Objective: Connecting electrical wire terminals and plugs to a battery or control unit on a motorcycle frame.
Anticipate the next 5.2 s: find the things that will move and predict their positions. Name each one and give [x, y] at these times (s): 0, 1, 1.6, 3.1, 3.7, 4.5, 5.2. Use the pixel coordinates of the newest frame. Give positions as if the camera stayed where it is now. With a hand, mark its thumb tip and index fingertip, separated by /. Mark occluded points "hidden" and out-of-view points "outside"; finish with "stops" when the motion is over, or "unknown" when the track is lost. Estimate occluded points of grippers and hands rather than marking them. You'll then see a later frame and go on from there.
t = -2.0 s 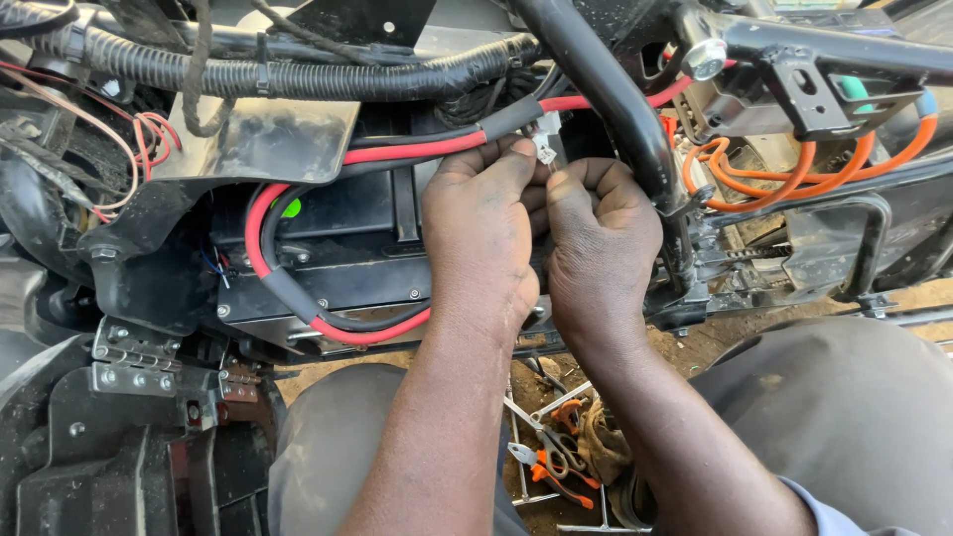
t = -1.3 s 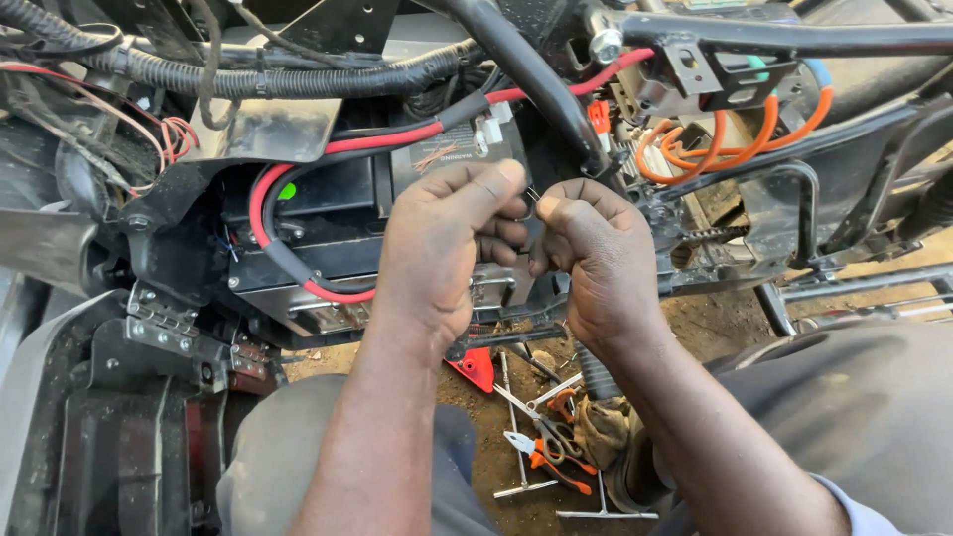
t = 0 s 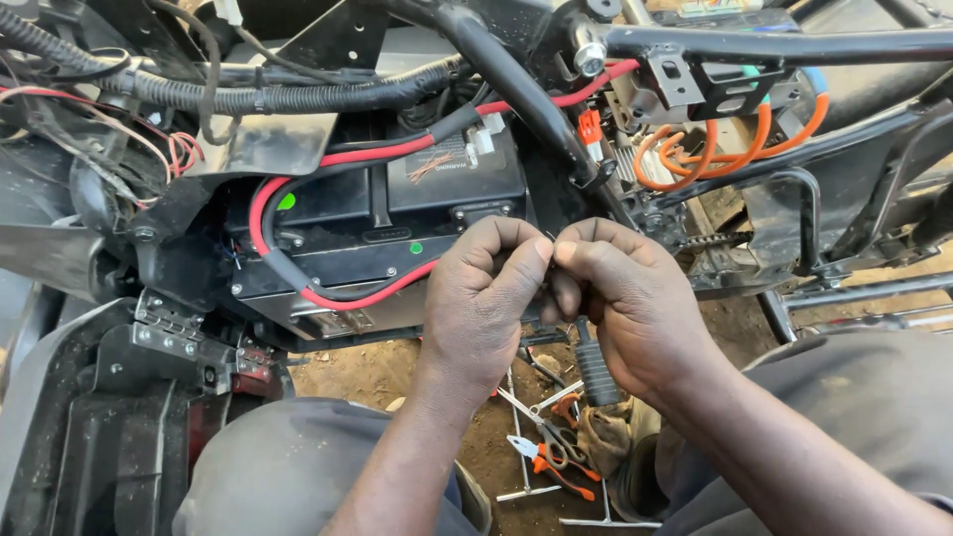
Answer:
small bent metal wire jumper: [551, 238] [563, 288] [559, 285] [570, 266] [565, 282] [557, 274] [549, 267]
left hand: [547, 240]/[556, 248] [548, 275]/[568, 269] [543, 259]/[560, 254] [564, 282]/[570, 255] [565, 272]/[567, 280] [562, 274]/[569, 280] [544, 256]/[555, 263]
right hand: [555, 245]/[546, 250] [572, 287]/[567, 295] [573, 273]/[564, 280] [577, 274]/[573, 273] [565, 295]/[563, 293] [561, 284]/[564, 283] [548, 264]/[554, 264]

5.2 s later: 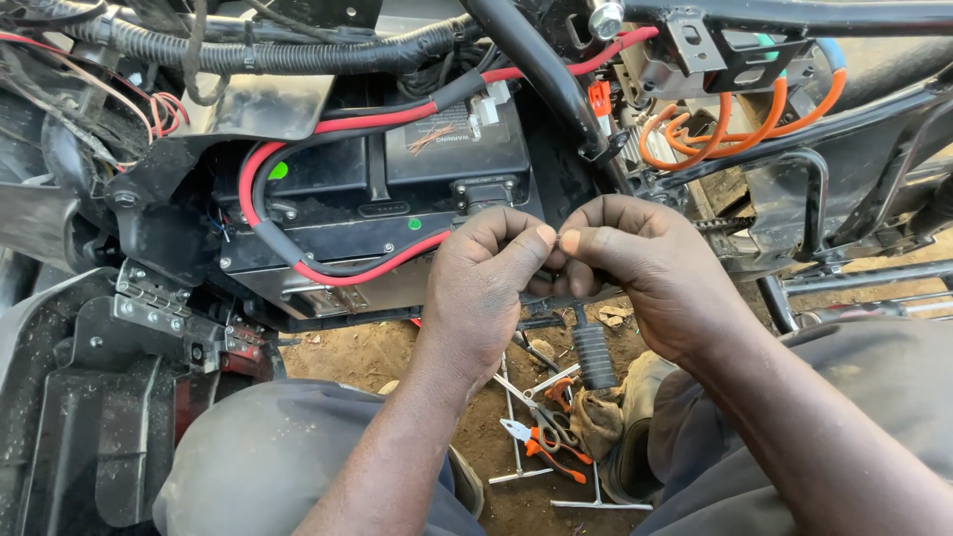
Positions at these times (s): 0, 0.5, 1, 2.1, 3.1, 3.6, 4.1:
small bent metal wire jumper: [557, 243] [561, 239] [568, 243] hidden [536, 195] [490, 154] [489, 135]
left hand: [552, 230]/[563, 239] [553, 234]/[568, 243] [558, 236]/[569, 243] [558, 244]/[568, 250] [462, 164]/[478, 138] [446, 147]/[470, 105] [463, 145]/[480, 102]
right hand: [556, 239]/[561, 240] [564, 245]/[568, 246] [569, 247]/[570, 247] [572, 251]/[569, 251] [546, 203]/[541, 205] [505, 155]/[503, 158] [507, 142]/[499, 152]

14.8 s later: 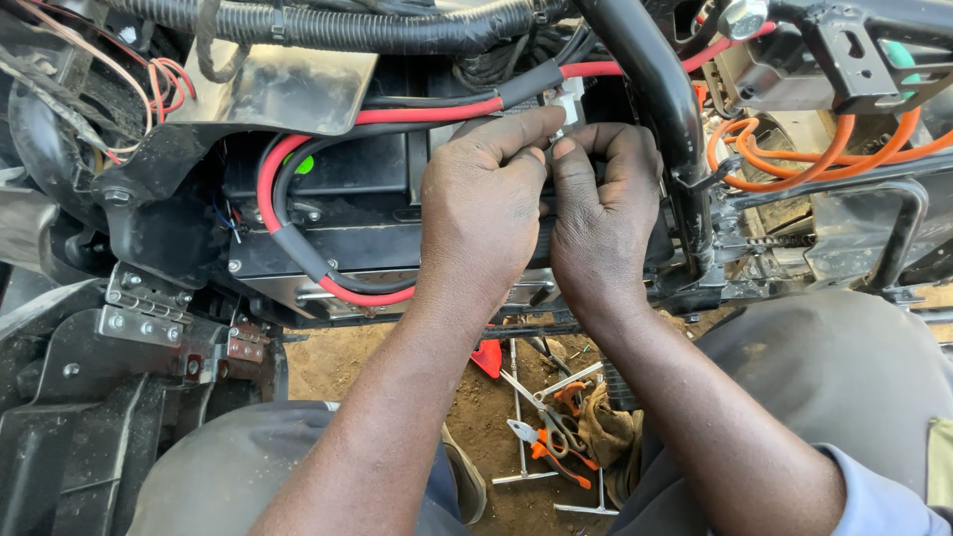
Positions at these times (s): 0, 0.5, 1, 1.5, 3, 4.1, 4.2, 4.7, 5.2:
small bent metal wire jumper: [558, 136] [565, 169] [692, 244] [710, 263] hidden [691, 249] [693, 252] [689, 257] [691, 262]
left hand: [535, 152]/[563, 113] [536, 151]/[564, 112] [664, 232]/[677, 243] [703, 258]/[703, 267] [680, 258]/[680, 274] [682, 263]/[690, 260] [686, 263]/[687, 262] [679, 266]/[675, 266] [678, 268]/[681, 263]
right hand: [570, 143]/[569, 151] [582, 179]/[575, 184] [714, 269]/[704, 268] [722, 269]/[718, 279] [700, 288]/[703, 280] [701, 254]/[707, 260] [703, 254]/[709, 261] [702, 262]/[706, 263] [706, 264]/[710, 263]

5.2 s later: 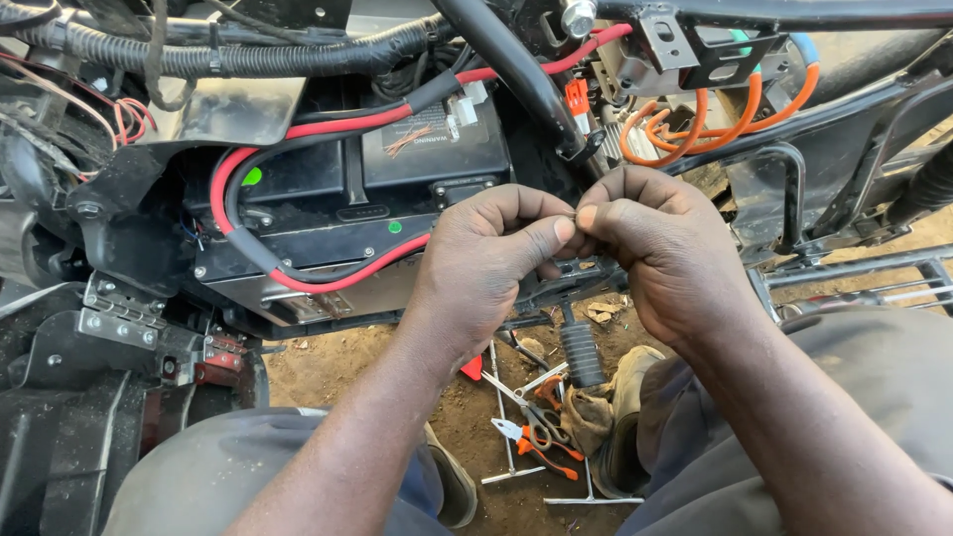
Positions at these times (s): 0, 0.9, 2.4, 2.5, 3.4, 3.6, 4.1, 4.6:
small bent metal wire jumper: [576, 220] hidden hidden hidden hidden hidden hidden [516, 182]
left hand: [567, 227]/[570, 222] [561, 222]/[564, 228] [560, 219]/[564, 225] [559, 220]/[563, 224] [554, 218]/[562, 231] [553, 210]/[564, 227] [537, 198]/[544, 216] [475, 159]/[486, 166]
right hand: [587, 220]/[590, 219] [581, 219]/[585, 220] [578, 215]/[583, 217] [578, 213]/[582, 214] [575, 222]/[579, 223] [572, 217]/[581, 221] [554, 205]/[554, 205] [525, 187]/[525, 194]

